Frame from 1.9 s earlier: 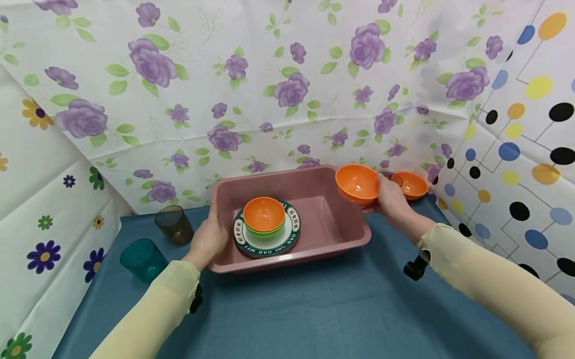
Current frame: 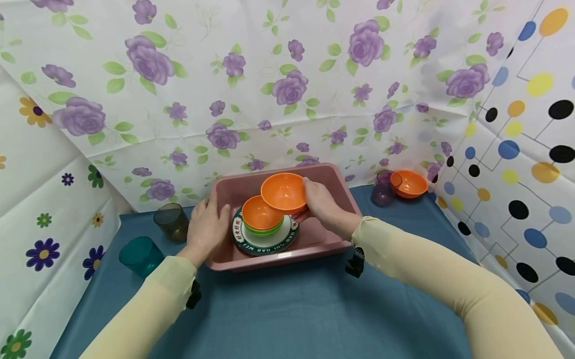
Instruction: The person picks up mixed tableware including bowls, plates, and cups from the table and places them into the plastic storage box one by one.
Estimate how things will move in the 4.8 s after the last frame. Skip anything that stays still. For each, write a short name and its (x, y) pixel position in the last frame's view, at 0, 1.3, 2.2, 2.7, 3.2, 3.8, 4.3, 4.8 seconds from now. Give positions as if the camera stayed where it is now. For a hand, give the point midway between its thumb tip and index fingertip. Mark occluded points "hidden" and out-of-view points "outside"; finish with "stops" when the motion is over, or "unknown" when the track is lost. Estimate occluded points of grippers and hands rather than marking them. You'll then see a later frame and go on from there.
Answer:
orange plastic bowl: (284, 192) (276, 199) (252, 197) (254, 199) (256, 197) (258, 201) (261, 209) (262, 210)
left hand: (221, 196) (257, 188) (233, 188) (236, 188) (238, 184) (239, 193) (242, 200) (242, 204)
right hand: (293, 184) (284, 188) (339, 193) stops

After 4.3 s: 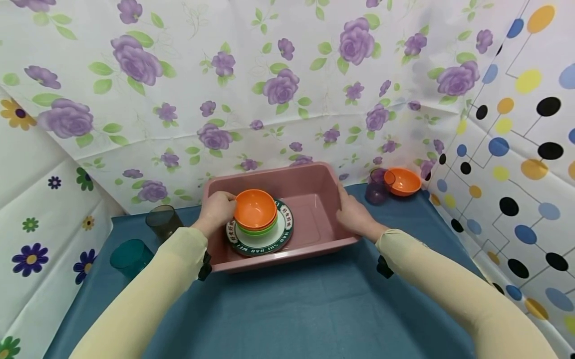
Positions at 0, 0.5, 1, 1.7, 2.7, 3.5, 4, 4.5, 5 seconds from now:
left hand: (235, 201) (235, 205) (233, 199) (206, 207) stops
right hand: (334, 195) (334, 195) (334, 195) (334, 195) (332, 192) (369, 209) (396, 205) (404, 195) (411, 190)

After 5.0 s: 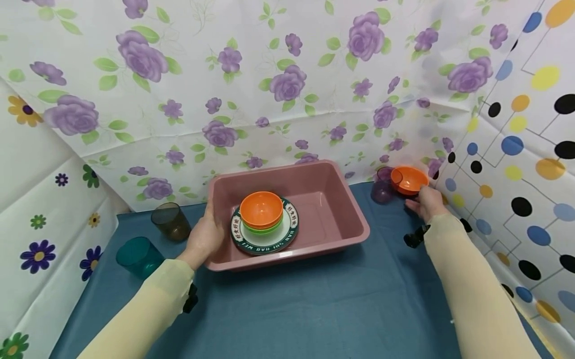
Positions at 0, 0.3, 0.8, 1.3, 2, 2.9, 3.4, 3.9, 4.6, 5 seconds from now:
orange plastic bowl: (410, 181) (409, 180) (410, 180) (410, 180) (410, 181) (413, 177) (423, 166) (424, 158) (376, 168) (353, 177)
right hand: (418, 189) (416, 190) (413, 190) (411, 191) (411, 193) (415, 187) (427, 176) (434, 158) (382, 162) (357, 167)

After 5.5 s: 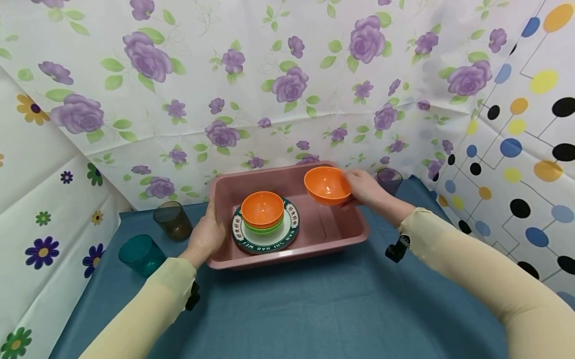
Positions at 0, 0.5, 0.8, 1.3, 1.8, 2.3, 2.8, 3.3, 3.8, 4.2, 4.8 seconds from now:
orange plastic bowl: (328, 185) (305, 196) (303, 198) (303, 198) (298, 198) (289, 203) (286, 206) (273, 205) (259, 203) (253, 199) (254, 192)
left hand: (218, 203) (218, 204) (215, 204) (222, 187) (265, 193) (272, 193) (269, 195) (255, 193) (241, 194) (236, 190) (235, 182)
right hand: (334, 176) (311, 182) (308, 184) (309, 184) (304, 183) (295, 188) (292, 189) (320, 179) (337, 192) stops

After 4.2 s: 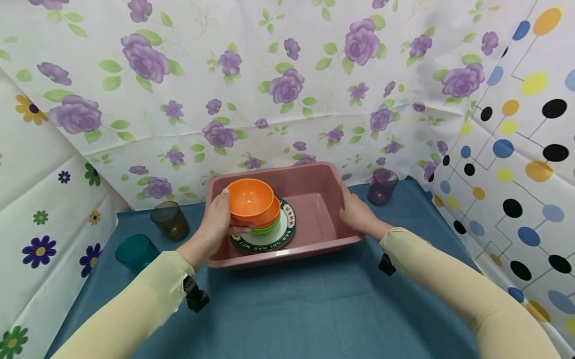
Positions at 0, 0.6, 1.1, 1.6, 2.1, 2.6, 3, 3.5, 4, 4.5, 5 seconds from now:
left hand: (233, 190) (231, 182) (233, 184) (235, 198) (237, 202) (238, 205) (240, 198) (237, 184) (205, 192) (143, 201) (115, 216)

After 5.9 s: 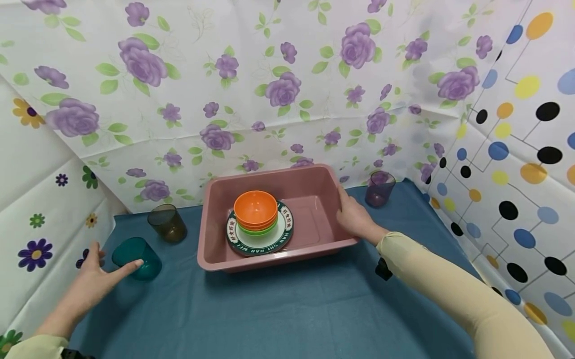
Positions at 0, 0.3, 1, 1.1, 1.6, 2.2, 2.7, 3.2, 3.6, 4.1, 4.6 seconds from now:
teal translucent cup: (137, 258) (137, 258) (138, 257) (138, 257) (138, 257) (137, 257) (127, 244) (134, 226) (149, 213) (186, 201) (236, 191)
left hand: (117, 246) (127, 255) (138, 259) (140, 259) (142, 259) (141, 258) (134, 245) (145, 227) (159, 216) (194, 204) (240, 198)

